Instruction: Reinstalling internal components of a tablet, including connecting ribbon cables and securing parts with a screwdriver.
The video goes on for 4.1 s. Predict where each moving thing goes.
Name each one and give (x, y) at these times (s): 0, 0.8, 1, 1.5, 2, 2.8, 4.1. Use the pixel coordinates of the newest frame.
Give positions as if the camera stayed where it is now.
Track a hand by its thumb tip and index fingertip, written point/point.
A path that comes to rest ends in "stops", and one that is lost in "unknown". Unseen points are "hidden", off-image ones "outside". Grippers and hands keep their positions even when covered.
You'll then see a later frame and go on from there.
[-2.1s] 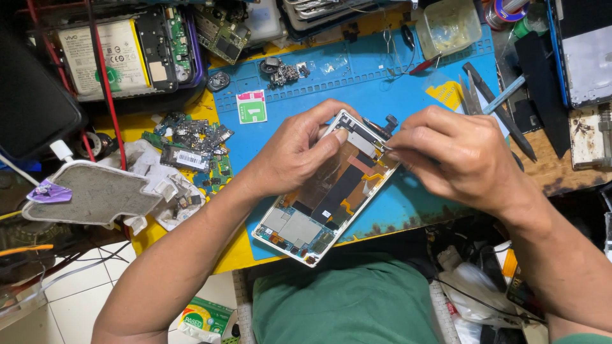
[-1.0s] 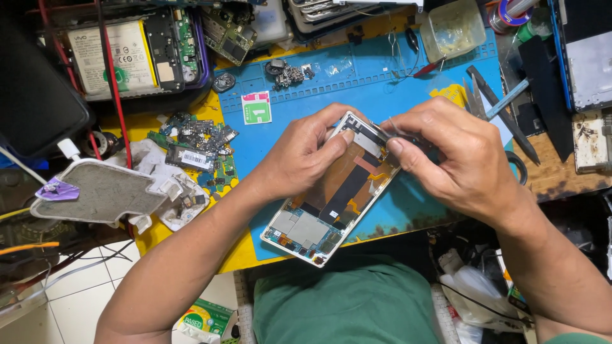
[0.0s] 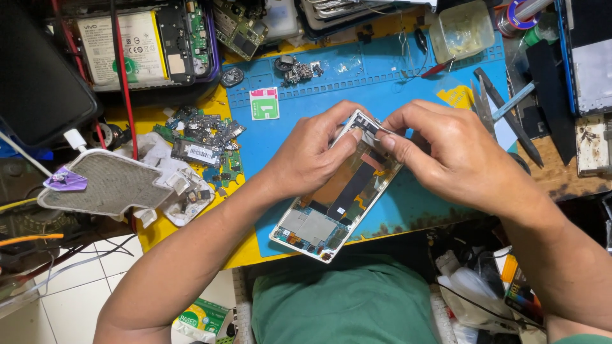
left hand: (358, 131)/(371, 131) (358, 134)/(373, 132) (358, 134)/(373, 130) (358, 131)/(373, 128) (355, 132)/(365, 130) (356, 126)/(372, 118) (354, 132)/(378, 100)
right hand: (386, 140)/(388, 139) (390, 141)/(393, 135) (390, 138)/(388, 134) (394, 132)/(379, 135) (368, 125)/(371, 114) (388, 129)/(392, 124) (381, 136)/(388, 129)

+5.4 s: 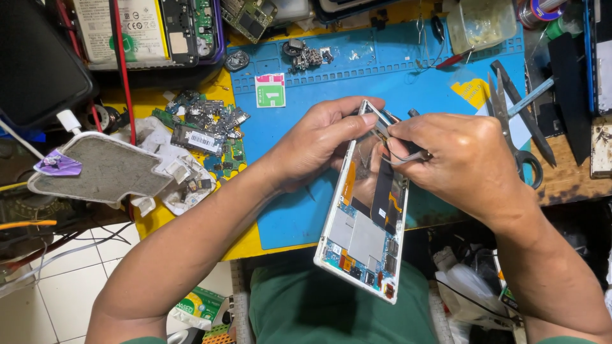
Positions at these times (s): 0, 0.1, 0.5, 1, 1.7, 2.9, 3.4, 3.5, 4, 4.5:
left hand: (374, 117)/(391, 109) (374, 118)/(391, 109) (370, 128)/(397, 96) (377, 135)/(403, 93) (381, 127)/(394, 110) (382, 139)/(399, 117) (383, 140)/(399, 118) (384, 141)/(399, 119) (386, 146)/(404, 124) (386, 139)/(403, 108)
right hand: (387, 140)/(394, 135) (387, 140)/(394, 135) (395, 129)/(405, 122) (383, 121)/(396, 107) (456, 119)/(458, 90) (455, 126)/(459, 129) (456, 129)/(460, 124) (456, 129)/(462, 123) (441, 135)/(463, 134) (415, 136)/(427, 108)

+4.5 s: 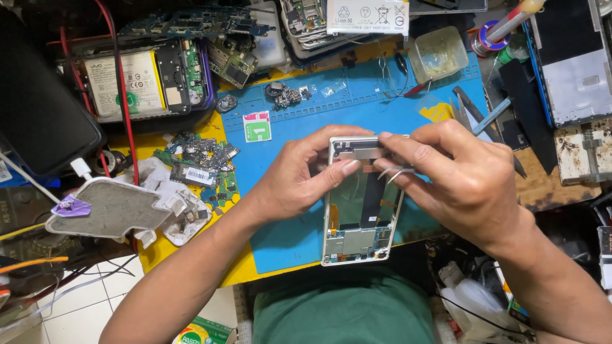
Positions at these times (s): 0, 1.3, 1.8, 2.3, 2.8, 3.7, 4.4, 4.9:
left hand: (355, 164)/(369, 136) (342, 163)/(366, 136) (343, 161)/(364, 135) (343, 158)/(364, 132) (340, 161)/(364, 127) (326, 126)/(346, 88) (260, 112)/(319, 69) (272, 110)/(328, 77)
right hand: (381, 160)/(387, 135) (357, 155)/(357, 137) (365, 150)/(356, 140) (354, 145)/(358, 141) (350, 147)/(345, 138) (403, 132)/(386, 119) (356, 168)/(355, 148) (356, 160)/(341, 155)

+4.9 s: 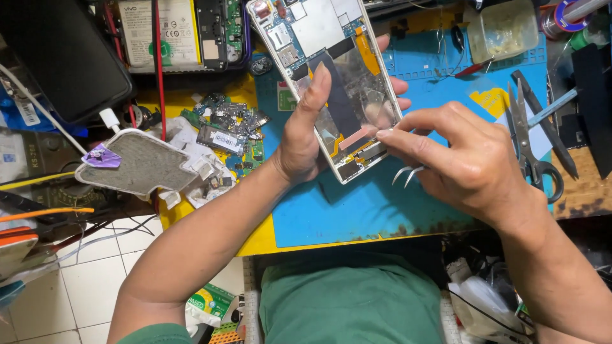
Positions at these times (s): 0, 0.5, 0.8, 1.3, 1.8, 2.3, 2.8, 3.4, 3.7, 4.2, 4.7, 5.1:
left hand: (321, 72)/(381, 44) (329, 75)/(390, 53) (327, 73)/(392, 53) (325, 76)/(389, 48) (326, 74)/(389, 48) (331, 78)/(390, 49) (344, 90)/(395, 53) (363, 119)/(380, 35) (356, 140)/(366, 114) (363, 107)/(386, 87) (360, 93)/(375, 80) (363, 91)/(376, 73)
right hand: (398, 139)/(384, 131) (403, 143)/(387, 139) (403, 144)/(384, 139) (405, 171)/(404, 155) (401, 163)/(391, 165) (394, 167)/(389, 165) (391, 166)/(392, 165) (392, 176)/(398, 171) (395, 180)/(402, 178) (398, 176)/(400, 176) (414, 160)/(418, 163) (408, 166)/(408, 162)

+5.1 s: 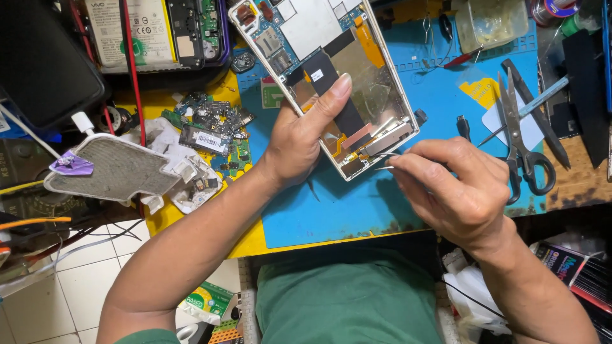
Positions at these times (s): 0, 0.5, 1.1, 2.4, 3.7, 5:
left hand: (346, 85)/(360, 65) (346, 84)/(359, 60) (351, 87)/(366, 74) (370, 105)/(362, 153) (363, 97)/(377, 101) (358, 91)/(374, 76)
right hand: (396, 162)/(395, 158) (392, 160)/(392, 160) (393, 161)/(386, 166) (378, 166)/(387, 164) (383, 174)/(391, 164) (387, 165)/(389, 166)

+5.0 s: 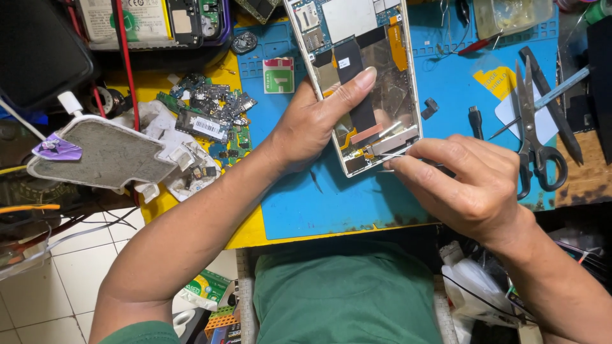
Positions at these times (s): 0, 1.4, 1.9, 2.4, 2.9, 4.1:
left hand: (369, 77)/(386, 62) (379, 86)/(393, 94) (386, 90)/(376, 148) (381, 84)/(385, 124) (357, 66)/(364, 43) (376, 85)/(389, 111)
right hand: (396, 158)/(399, 160) (385, 170)/(399, 165) (380, 159)/(408, 164) (390, 162)/(414, 142) (379, 155)/(390, 137) (385, 161)/(398, 154)

